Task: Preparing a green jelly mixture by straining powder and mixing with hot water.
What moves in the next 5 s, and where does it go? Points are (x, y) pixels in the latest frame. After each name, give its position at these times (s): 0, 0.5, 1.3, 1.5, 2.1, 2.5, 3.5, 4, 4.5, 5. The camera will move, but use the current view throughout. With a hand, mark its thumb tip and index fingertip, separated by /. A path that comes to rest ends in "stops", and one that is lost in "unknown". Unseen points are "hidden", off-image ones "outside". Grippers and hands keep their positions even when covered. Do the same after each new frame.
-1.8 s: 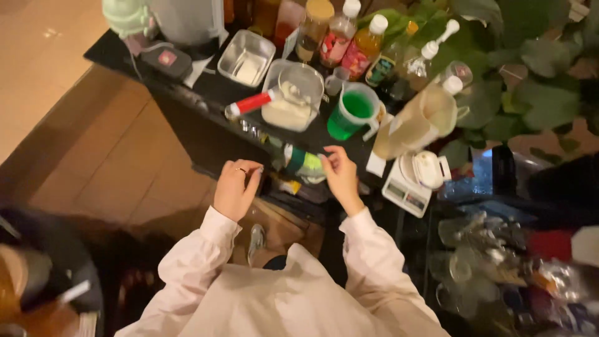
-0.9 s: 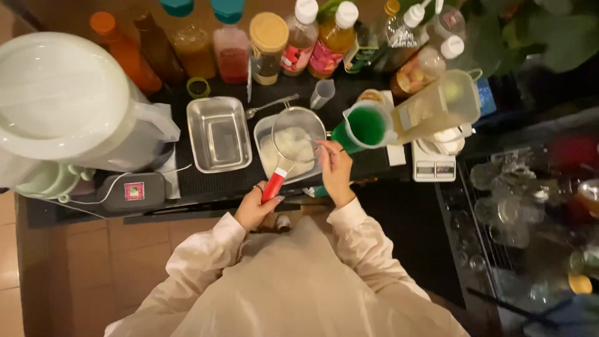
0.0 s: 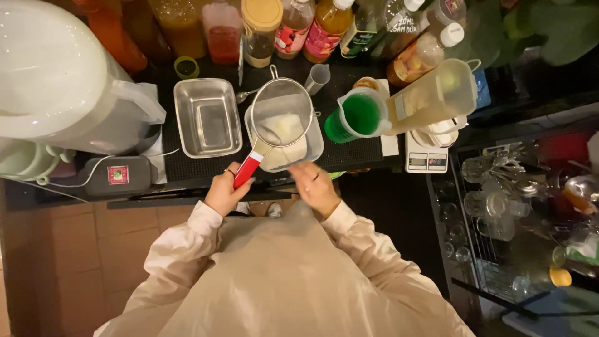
metal mesh strainer with red handle: (277, 120) (269, 121) (273, 125) (274, 126) (284, 138) (285, 131) (266, 114) (273, 113) (273, 110) (265, 109)
clear plastic measuring jug: (357, 116) (357, 116) (357, 116) (357, 116) (357, 116) (357, 116) (357, 116) (357, 116) (335, 91) (318, 94)
metal spoon: (279, 151) (278, 149) (297, 149) (302, 149) (314, 149) (295, 163) (228, 129) (177, 104) stops
left hand: (250, 181)/(243, 174) (240, 181)/(232, 173) (237, 181)/(230, 171) (226, 176)/(224, 165) (224, 173)/(225, 161) (227, 171)/(232, 159) (258, 186)/(258, 189) (260, 173)/(257, 173) (270, 171)/(267, 175) (268, 170)/(267, 172)
right hand: (300, 173)/(293, 164) (301, 174)/(295, 167) (313, 163)/(305, 155) (323, 164)/(317, 156) (323, 169)/(316, 161) (312, 182)/(305, 174) (212, 155)/(204, 148) (381, 106)/(376, 104) (378, 97)/(371, 95) (371, 88)/(364, 97)

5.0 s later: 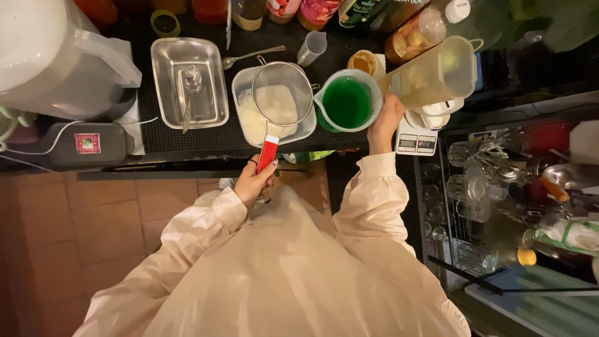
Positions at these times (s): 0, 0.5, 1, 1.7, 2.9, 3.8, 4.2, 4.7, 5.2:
metal mesh strainer with red handle: (280, 102) (283, 102) (288, 102) (295, 103) (302, 100) (302, 101) (298, 101) (300, 104) (303, 105)
clear plastic measuring jug: (346, 102) (334, 108) (320, 108) (298, 116) (291, 115) (240, 136) (229, 144) (237, 128) (168, 162)
left hand: (274, 164)/(272, 165) (278, 163)/(275, 164) (281, 163)/(278, 162) (283, 167)/(280, 165) (286, 163)/(285, 160) (288, 165)/(287, 162) stops
right hand: (388, 92)/(380, 101) (386, 90)/(379, 102) (391, 83)/(387, 101) (398, 74)/(394, 95) (402, 54)/(402, 74) (372, 43)/(379, 61) (368, 45)/(376, 59) (365, 31)/(375, 46) (338, 46)/(347, 53)

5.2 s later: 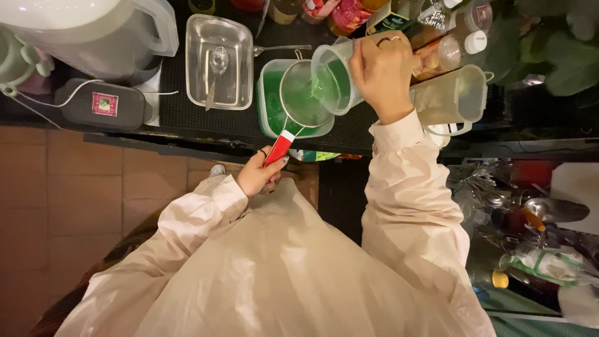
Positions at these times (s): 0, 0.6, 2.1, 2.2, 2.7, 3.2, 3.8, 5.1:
metal mesh strainer with red handle: (305, 102) (306, 104) (307, 105) (311, 104) (325, 109) (370, 101) (401, 101) (382, 86)
clear plastic measuring jug: (344, 75) (353, 59) (356, 87) (366, 93) (388, 124) (375, 130) (365, 112) (361, 93)
left hand: (284, 161)/(282, 158) (283, 163)/(282, 159) (277, 164)/(274, 160) (275, 165)/(270, 161) (271, 163)/(267, 162) (289, 153)/(287, 150) (344, 144)/(339, 147) (337, 129)/(328, 117)
right hand: (358, 47)/(365, 55) (328, 78)/(342, 83) (366, 98)/(371, 96) (390, 98)/(390, 103) (416, 136)/(400, 139) (380, 153)/(375, 151) (369, 134)/(364, 131) (339, 141)/(328, 135)

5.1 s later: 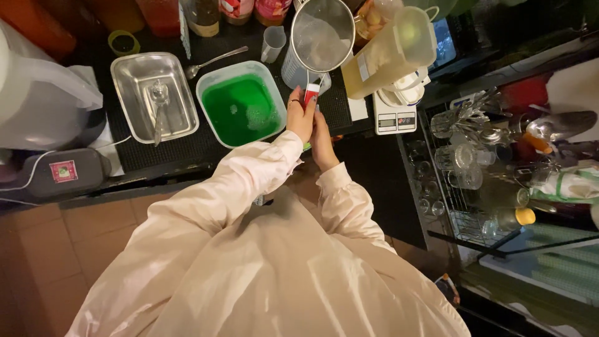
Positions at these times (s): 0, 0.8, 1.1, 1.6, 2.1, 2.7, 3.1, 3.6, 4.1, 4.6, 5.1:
metal mesh strainer with red handle: (321, 43) (256, 122) stops
clear plastic measuring jug: (310, 56) (243, 127) stops
metal spoon: (159, 107) (145, 105) (160, 138) (232, 134) (249, 125) (227, 145) (243, 123) (211, 140) (243, 132) (215, 139) (237, 120)
left hand: (312, 101)/(300, 88) (154, 121)/(141, 127) (167, 123)/(163, 127) (243, 136)/(246, 143) (226, 170)/(194, 146) (229, 171)/(197, 142) (226, 166)/(196, 140) (223, 169)/(195, 143) (221, 170)/(191, 145) stops
right hand: (318, 113)/(306, 109) (314, 116)/(310, 108) (234, 164)/(229, 150) (254, 148)/(251, 141) (256, 137)/(253, 128) (250, 155)/(244, 151) (260, 133)/(256, 127) (237, 150)/(227, 143) (257, 143)/(252, 136) (236, 148)/(227, 140) (253, 136)/(248, 128)

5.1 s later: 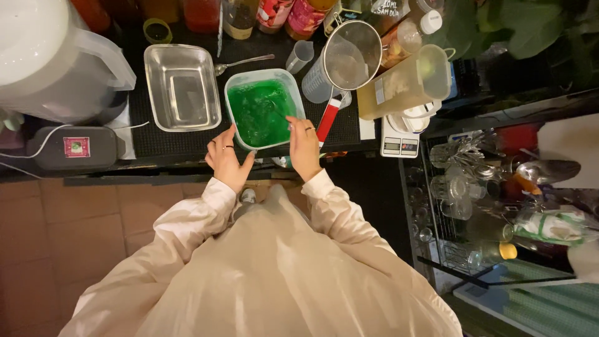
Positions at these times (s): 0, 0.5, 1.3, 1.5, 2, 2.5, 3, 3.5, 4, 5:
metal spoon: (280, 111) (290, 112) (279, 111) (283, 123) (286, 120) (301, 111) (273, 134) (298, 112) (298, 123) (293, 113)
right hand: (292, 128)/(289, 119) (308, 120)/(304, 113) (290, 123)/(286, 114) (299, 129)/(295, 122) (303, 119)/(299, 115) (313, 121)/(309, 111) (292, 144)/(286, 137) (315, 115)/(311, 109) (309, 125)/(306, 121) (307, 129)/(303, 120)

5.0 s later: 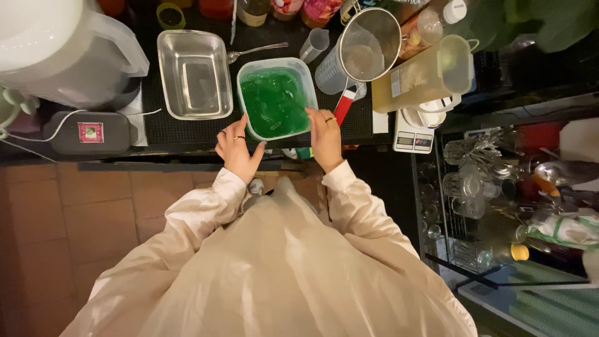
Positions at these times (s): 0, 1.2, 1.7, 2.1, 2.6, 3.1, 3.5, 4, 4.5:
metal spoon: (297, 102) (300, 91) (281, 120) (278, 107) (265, 102) (261, 129) (257, 121) (279, 88) (255, 121)
left hand: (262, 146)/(245, 115) (260, 146)/(243, 114) (259, 144)/(241, 114) (258, 146)/(240, 115) (257, 146)/(236, 116) (253, 146)/(231, 116) stops
right hand: (311, 118)/(307, 109) (312, 105)/(309, 98) (296, 131)/(292, 126) (288, 119)/(284, 110) (277, 118)/(271, 106) (281, 138)/(275, 130) (276, 133)/(272, 124) (287, 103)/(283, 94) (273, 134)/(267, 125)

